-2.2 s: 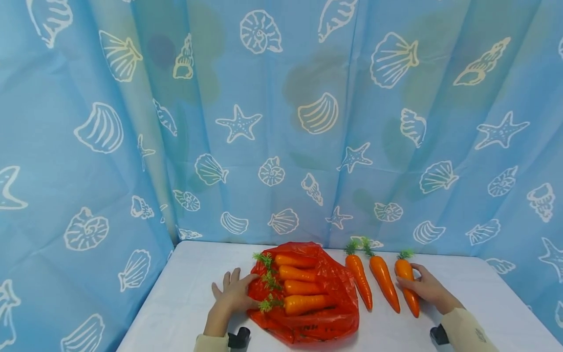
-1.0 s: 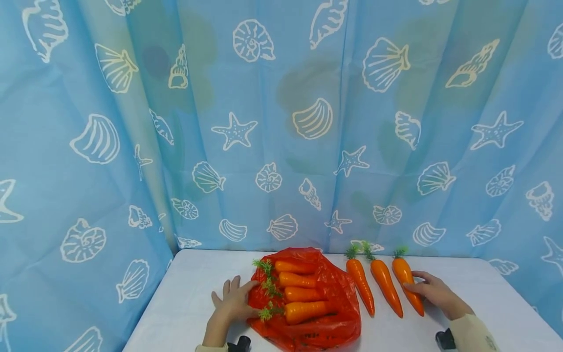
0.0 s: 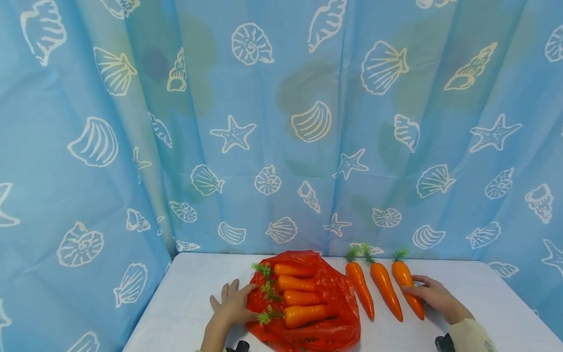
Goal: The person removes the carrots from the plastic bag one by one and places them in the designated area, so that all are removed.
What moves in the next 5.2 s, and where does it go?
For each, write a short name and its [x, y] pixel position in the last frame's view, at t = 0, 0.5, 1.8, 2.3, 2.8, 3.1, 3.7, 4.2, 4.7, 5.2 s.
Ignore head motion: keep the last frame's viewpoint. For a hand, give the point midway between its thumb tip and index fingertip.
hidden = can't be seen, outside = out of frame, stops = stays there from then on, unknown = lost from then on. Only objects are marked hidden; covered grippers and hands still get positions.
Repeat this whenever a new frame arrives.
right hand: [407, 280] [406, 280] [407, 278] [407, 278] [412, 270] [403, 254] [357, 263] [332, 266] [295, 266] [290, 263]

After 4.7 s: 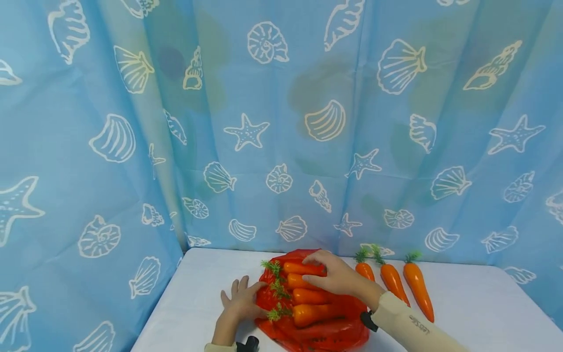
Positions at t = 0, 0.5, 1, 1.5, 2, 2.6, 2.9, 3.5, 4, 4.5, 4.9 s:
orange toy carrot with green top: [304, 268] [304, 268] [297, 268] [297, 268] [299, 267] [300, 268] [300, 268] [301, 267] [301, 266] [300, 265] [298, 256]
right hand: [306, 265] [300, 262] [299, 263] [299, 259] [299, 261] [298, 264] [299, 265] [297, 265] [296, 263] [296, 261] [293, 252]

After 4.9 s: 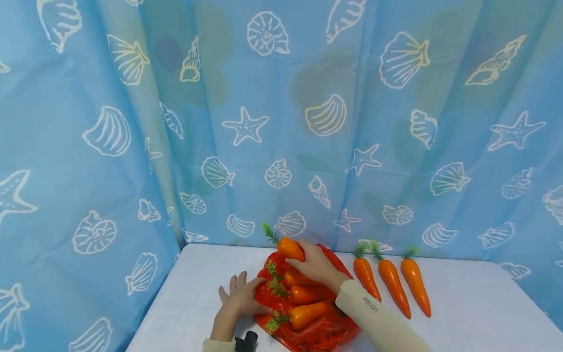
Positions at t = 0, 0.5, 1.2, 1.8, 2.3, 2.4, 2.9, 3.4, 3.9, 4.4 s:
orange toy carrot with green top: [296, 252] [291, 247] [314, 246] [335, 246] [365, 242] [372, 241] [405, 239] [429, 240] [442, 247] [447, 254]
right hand: [292, 248] [285, 235] [307, 234] [329, 236] [358, 233] [366, 231] [396, 226] [419, 228] [432, 233] [435, 241]

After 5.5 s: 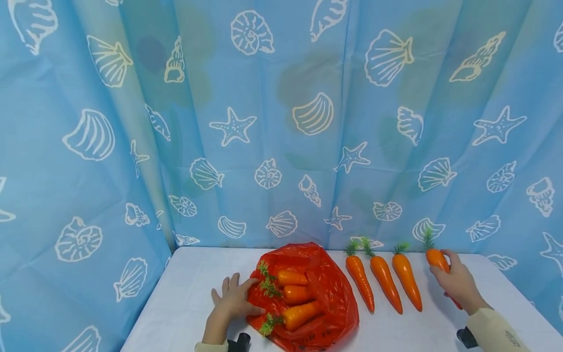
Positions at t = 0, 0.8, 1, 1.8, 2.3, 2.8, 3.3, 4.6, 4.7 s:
orange toy carrot with green top: [442, 269] [436, 281] stops
right hand: [435, 255] [426, 271] [429, 271] [434, 274] [434, 273] [435, 272] [454, 261] [370, 243] [357, 246]

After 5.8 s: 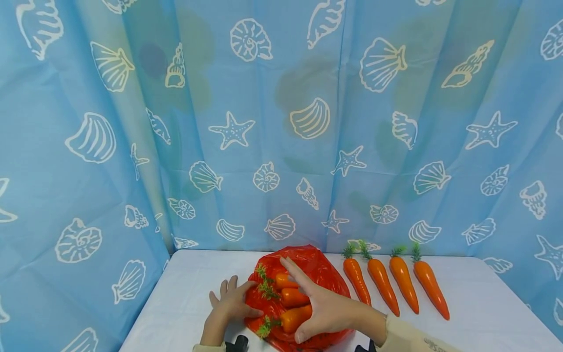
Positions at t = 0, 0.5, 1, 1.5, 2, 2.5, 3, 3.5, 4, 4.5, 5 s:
right hand: [292, 283] [297, 287] [308, 286] [310, 289] [306, 296] [304, 300] [302, 306] [296, 304] [295, 310] [295, 322] [296, 321]

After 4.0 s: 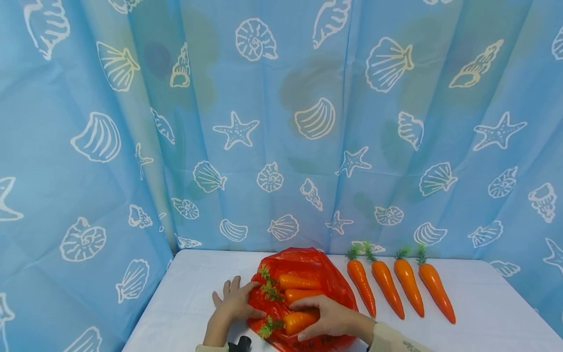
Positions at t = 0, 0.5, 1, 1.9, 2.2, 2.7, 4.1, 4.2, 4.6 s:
orange toy carrot with green top: [304, 320] [304, 326] [307, 322] [307, 304] [310, 289] [315, 289] [349, 297] [354, 296] [371, 296]
right hand: [298, 311] [298, 324] [300, 323] [296, 301] [300, 277] [307, 273] [341, 275] [346, 276] [367, 279]

